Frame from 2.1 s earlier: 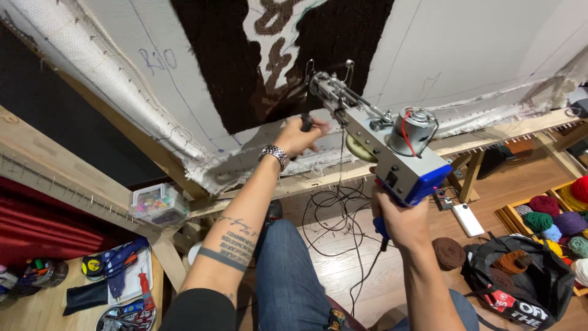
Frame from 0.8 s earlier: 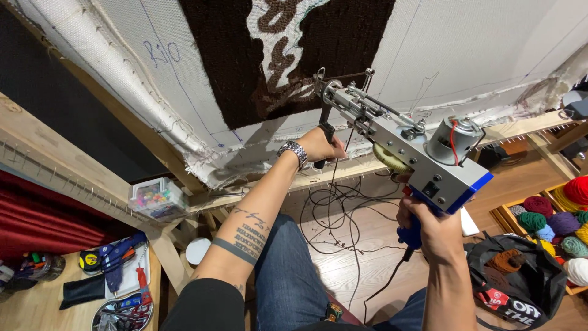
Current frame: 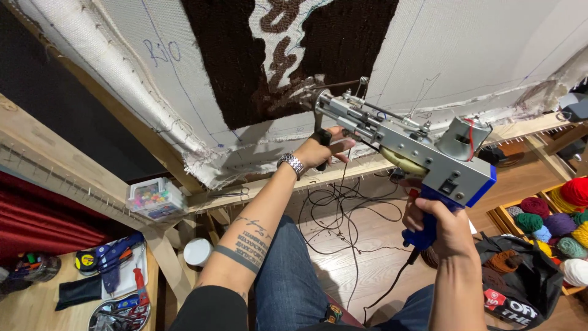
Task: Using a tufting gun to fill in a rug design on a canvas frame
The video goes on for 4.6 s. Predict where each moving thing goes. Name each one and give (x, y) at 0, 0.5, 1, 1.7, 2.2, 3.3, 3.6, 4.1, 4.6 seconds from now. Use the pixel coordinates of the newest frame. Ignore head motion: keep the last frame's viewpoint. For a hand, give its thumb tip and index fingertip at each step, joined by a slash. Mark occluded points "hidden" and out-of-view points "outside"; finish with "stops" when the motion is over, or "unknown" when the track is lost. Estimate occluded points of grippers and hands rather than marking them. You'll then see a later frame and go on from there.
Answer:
silver and blue tufting gun: (418, 158) (425, 158) (426, 155) (411, 147) (405, 143) (367, 132) (366, 129) (363, 123) (388, 146)
dark brown yarn strand: (346, 165) (344, 167) (360, 163) (339, 147) stops
left hand: (355, 144)/(350, 128) (351, 148)/(354, 148) (355, 148)/(354, 139) (339, 134)/(337, 129) (339, 131)/(338, 127) (290, 107)/(284, 116) (286, 97)/(279, 106) (285, 94)/(276, 105) (327, 133)/(326, 127)
right hand: (415, 201)/(417, 201) (426, 206)/(420, 199) (421, 202)/(417, 197) (401, 185)/(403, 188) (398, 181)/(399, 179) (356, 176)/(368, 162) (356, 170)/(361, 160) (354, 165)/(356, 155) (373, 185)/(376, 191)

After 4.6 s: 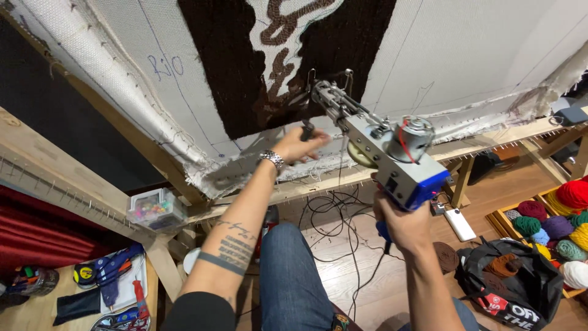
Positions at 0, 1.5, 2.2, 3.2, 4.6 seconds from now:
silver and blue tufting gun: (386, 156) (430, 172) (417, 167) (401, 154) (379, 143)
dark brown yarn strand: (340, 170) (351, 181) (349, 175) (347, 170) (351, 165)
left hand: (325, 143)/(324, 138) (364, 159)/(362, 155) (359, 156)/(354, 148) (351, 145)/(349, 139) (333, 119)/(329, 117)
right hand: (372, 195)/(376, 201) (423, 216)/(421, 220) (406, 211)/(407, 208) (394, 194)/(397, 193) (368, 182)/(365, 170)

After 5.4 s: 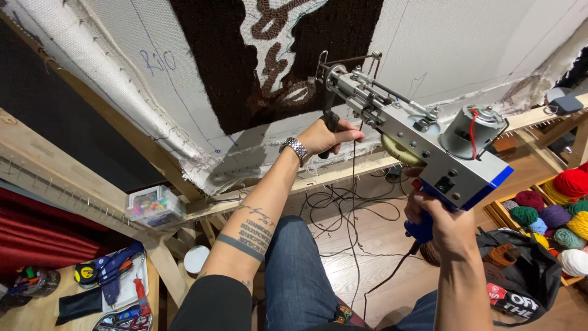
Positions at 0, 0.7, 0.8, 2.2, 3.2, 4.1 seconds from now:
silver and blue tufting gun: (424, 151) (409, 149) (408, 149) (393, 140) (363, 127) (361, 127)
dark brown yarn strand: (355, 158) (338, 164) (337, 164) (336, 156) (334, 145) (334, 145)
left hand: (360, 136)/(362, 134) (341, 149)/(341, 149) (340, 150)/(342, 150) (345, 143)/(340, 138) (314, 124)/(314, 124) (310, 107)/(310, 114)
right hand: (412, 191)/(413, 190) (398, 192)/(397, 189) (398, 191)/(397, 187) (383, 181)/(385, 177) (363, 170)/(361, 163) (352, 161)/(352, 152)

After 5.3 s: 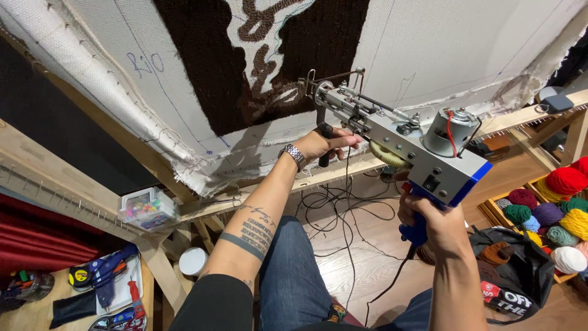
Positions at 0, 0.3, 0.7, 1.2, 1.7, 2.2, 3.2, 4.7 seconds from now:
silver and blue tufting gun: (411, 154) (407, 153) (399, 152) (387, 142) (383, 138) (346, 131) (353, 128) (424, 153)
dark brown yarn strand: (348, 163) (338, 164) (329, 163) (338, 156) (335, 155) (323, 151) (323, 151) (365, 166)
left hand: (357, 141)/(357, 140) (350, 150)/(349, 143) (338, 153)/(337, 150) (342, 142)/(338, 132) (341, 140)/(337, 129) (316, 121)/(312, 117) (291, 103)/(283, 118) (351, 158)/(364, 146)
right hand: (404, 199)/(406, 201) (398, 196)/(397, 199) (391, 193)/(390, 195) (380, 183)/(381, 183) (374, 176)/(376, 177) (349, 167)/(352, 166) (345, 165)/(339, 156) (428, 203)/(425, 192)

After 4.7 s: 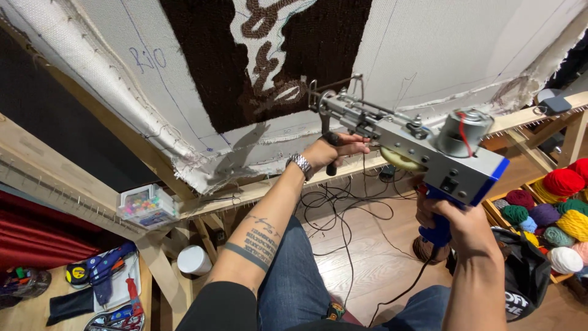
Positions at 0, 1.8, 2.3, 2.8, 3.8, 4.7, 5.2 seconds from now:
silver and blue tufting gun: (423, 153) (355, 151) (359, 142) (384, 154) (395, 153) (393, 138) (393, 137)
dark brown yarn strand: (364, 165) (441, 128) (311, 185) (316, 182) (327, 181) (327, 154) (330, 153)
left hand: (350, 157)/(363, 145) (307, 150)/(303, 156) (308, 147)/(309, 150) (324, 157)/(324, 162) (336, 167)/(335, 166) (334, 135)/(330, 133) (331, 137)/(329, 135)
right hand: (427, 203)/(424, 192) (477, 75)/(455, 72) (416, 197)/(390, 172) (397, 189)/(398, 185) (403, 181)/(405, 183) (384, 174)/(391, 181) (384, 174)/(391, 176)

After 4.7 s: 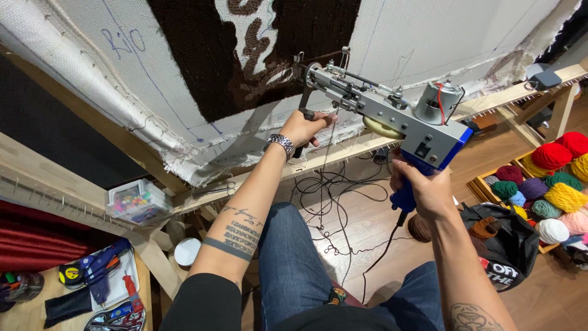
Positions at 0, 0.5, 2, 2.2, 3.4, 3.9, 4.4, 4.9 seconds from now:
silver and blue tufting gun: (398, 120) (397, 118) (347, 114) (344, 111) (401, 139) (430, 137) (421, 139) (421, 137)
dark brown yarn strand: (330, 140) (332, 139) (315, 137) (315, 137) (346, 146) (344, 149) (337, 157) (332, 158)
left hand: (335, 120)/(329, 117) (330, 122)/(327, 119) (294, 92)/(290, 99) (299, 92)/(295, 99) (348, 121)/(345, 118) (355, 125)/(354, 120) (350, 135)/(348, 136) (344, 131)/(349, 130)
right hand: (390, 158)/(397, 165) (390, 158)/(397, 160) (340, 140)/(341, 148) (336, 139)/(339, 147) (400, 180)/(402, 193) (415, 180)/(421, 192) (408, 187)/(413, 196) (415, 181)/(418, 187)

